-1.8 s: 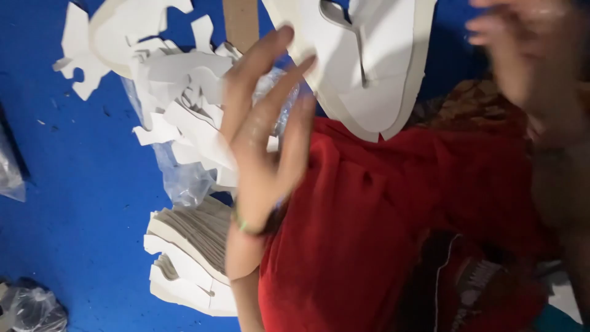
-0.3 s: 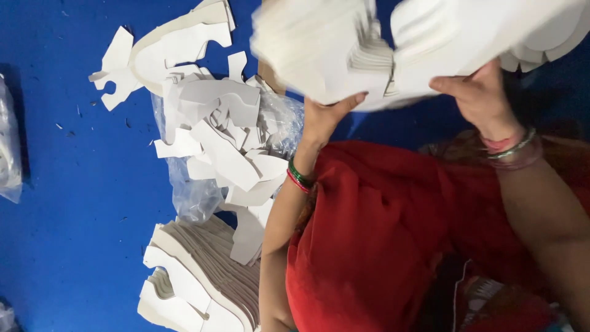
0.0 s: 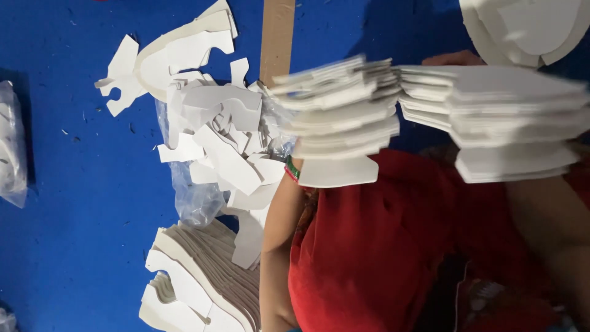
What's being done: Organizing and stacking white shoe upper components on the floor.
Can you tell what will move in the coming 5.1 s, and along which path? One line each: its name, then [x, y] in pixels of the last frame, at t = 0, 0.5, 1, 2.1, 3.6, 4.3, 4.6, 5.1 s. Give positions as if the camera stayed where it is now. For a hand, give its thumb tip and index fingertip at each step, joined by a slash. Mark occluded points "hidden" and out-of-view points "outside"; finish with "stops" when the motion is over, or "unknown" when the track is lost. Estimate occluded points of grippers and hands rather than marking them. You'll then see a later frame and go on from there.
stack of cream and white shoe uppers: [415, 111] [379, 59] [387, 142] stops
cream shoe upper with white toe patch: [521, 26] [521, 26] [521, 26] [521, 26] [519, 32] [382, 89] [383, 78] [383, 78]
white side lining piece: [219, 106] [219, 106] [219, 106] [219, 106] [219, 106] [219, 106] [219, 106] [237, 102]
left hand: [359, 104]/[354, 87] [347, 80]/[332, 68] [389, 82]/[364, 46] [373, 82]/[359, 47] [357, 96]/[357, 79] [356, 81]/[323, 59] [314, 100]/[297, 82] [246, 99]/[235, 75]
right hand: [461, 85]/[431, 62] [427, 54]/[436, 54] [395, 69]/[414, 29] [380, 57]/[402, 15] [540, 34]/[556, 2] [421, 82]/[435, 57] [439, 81]/[452, 56] [448, 89]/[454, 78]

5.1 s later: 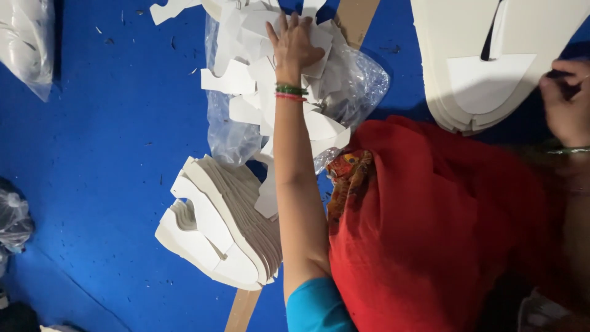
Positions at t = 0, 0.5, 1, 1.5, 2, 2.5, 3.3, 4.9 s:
white side lining piece: [300, 44] outside outside [578, 39] [539, 30] [543, 27] [558, 22] [542, 18]
left hand: [312, 43]/[308, 10] outside [505, 63]/[509, 30] [475, 92]/[504, 68] [478, 95]/[499, 73] [479, 94]/[502, 71] [495, 63]/[505, 48] [485, 64]/[516, 37]
right hand: [543, 86]/[557, 75] [532, 94]/[541, 82] outside [580, 37]/outside [551, 27]/[558, 17] [549, 25]/[567, 14] [562, 23]/[572, 8] [547, 16]/[559, 12]

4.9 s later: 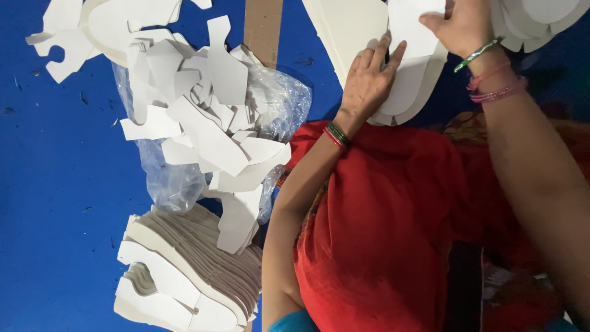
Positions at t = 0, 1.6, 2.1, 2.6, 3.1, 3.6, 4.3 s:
white side lining piece: [415, 26] hidden [414, 61] stops
white side lining piece: [210, 136] [210, 136] [210, 136] [210, 136] [210, 136] [208, 142] [313, 101]
left hand: [386, 67]/[403, 40] [384, 67]/[399, 40] [386, 67]/[400, 40] [355, 63]/[354, 54] [232, 87]/[202, 65] [184, 111]/[166, 109] [337, 110]/[321, 86]

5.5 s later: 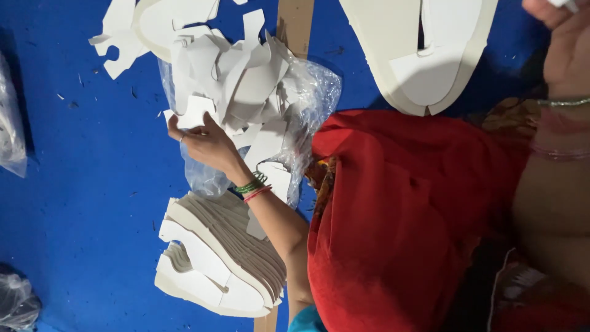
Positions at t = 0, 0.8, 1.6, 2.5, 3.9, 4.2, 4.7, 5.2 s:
white side lining piece: [564, 5] [333, 72] [370, 116] stops
white side lining piece: [238, 69] [237, 82] [357, 58] [372, 62] [407, 39] [407, 32] [405, 25] [403, 24]
left hand: [207, 113]/[176, 116] [288, 64]/[277, 51] [350, 94]/[338, 61] [381, 85]/[371, 70] [407, 30]/[398, 24] [413, 13]/[391, 0] [398, 8]/outside [403, 11]/outside
right hand: [578, 7]/outside [385, 113]/[381, 108] [352, 67]/[342, 42] [400, 60]/[401, 32] [430, 81]/[429, 57] [427, 84]/[423, 64] [427, 83]/[423, 61] [433, 86]/[416, 60]

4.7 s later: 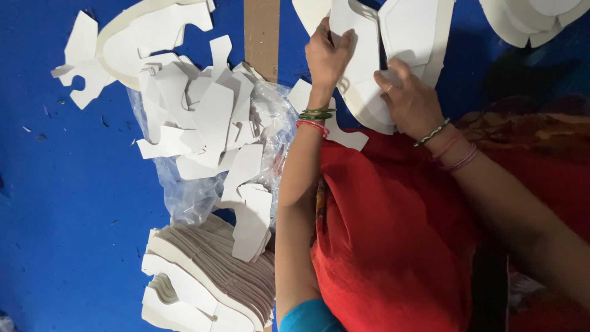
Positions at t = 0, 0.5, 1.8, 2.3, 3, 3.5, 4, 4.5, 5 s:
cream shoe upper with white toe patch: [533, 18] [533, 18] [533, 18] [533, 18] outside [565, 10] [386, 69] [373, 70] [373, 70]
white side lining piece: [330, 124] [330, 124] [330, 124] [330, 124] [330, 124] [330, 124] [330, 124] [315, 118] [416, 62]
white side lining piece: [358, 44] [355, 44] [356, 40] [339, 25] [339, 25] hidden hidden hidden hidden
left hand: [349, 30]/[340, 21] [354, 32]/[342, 21] outside [311, 57]/[302, 35] [354, 77]/[355, 51] [406, 66]/[398, 34] [354, 74]/[309, 50] [302, 108]/[293, 84] [374, 99]/[362, 83]
right hand: [383, 95]/[377, 75] [389, 98]/[370, 75] [388, 105]/[369, 82] [461, 45]/[461, 28] outside [507, 43]/[510, 1] [415, 91]/[427, 47] [419, 91]/[429, 53] [409, 89]/[398, 75]

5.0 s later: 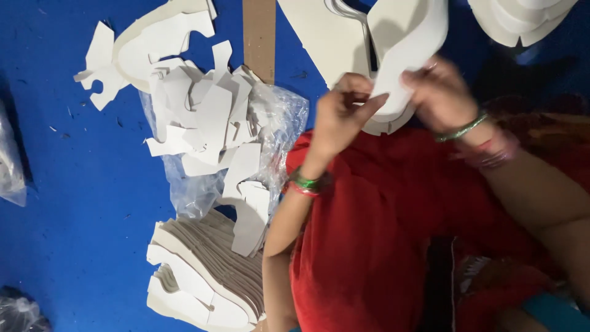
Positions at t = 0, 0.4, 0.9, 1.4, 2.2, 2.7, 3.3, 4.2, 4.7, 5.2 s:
white side lining piece: [410, 55] [447, 35] [404, 31] [396, 37] [403, 34] [408, 23] [412, 15] stops
white side lining piece: [214, 120] [214, 120] [214, 120] [214, 120] [214, 120] [214, 120] [214, 120] [214, 120] [214, 120] [212, 78]
left hand: [369, 94]/[356, 78] [390, 104]/[389, 84] [385, 107]/[393, 86] [383, 111]/[392, 89] [395, 94]/[400, 66] [395, 96]/[403, 66] [396, 98]/[401, 69] [400, 98]/[406, 69] [327, 65]/[321, 48] [224, 85]/[212, 71]
right hand: [406, 84]/[396, 68] [458, 37]/[474, 8] [417, 35]/[423, 11] [414, 42]/[420, 23] [414, 38]/[420, 19] [416, 5]/outside outside unknown

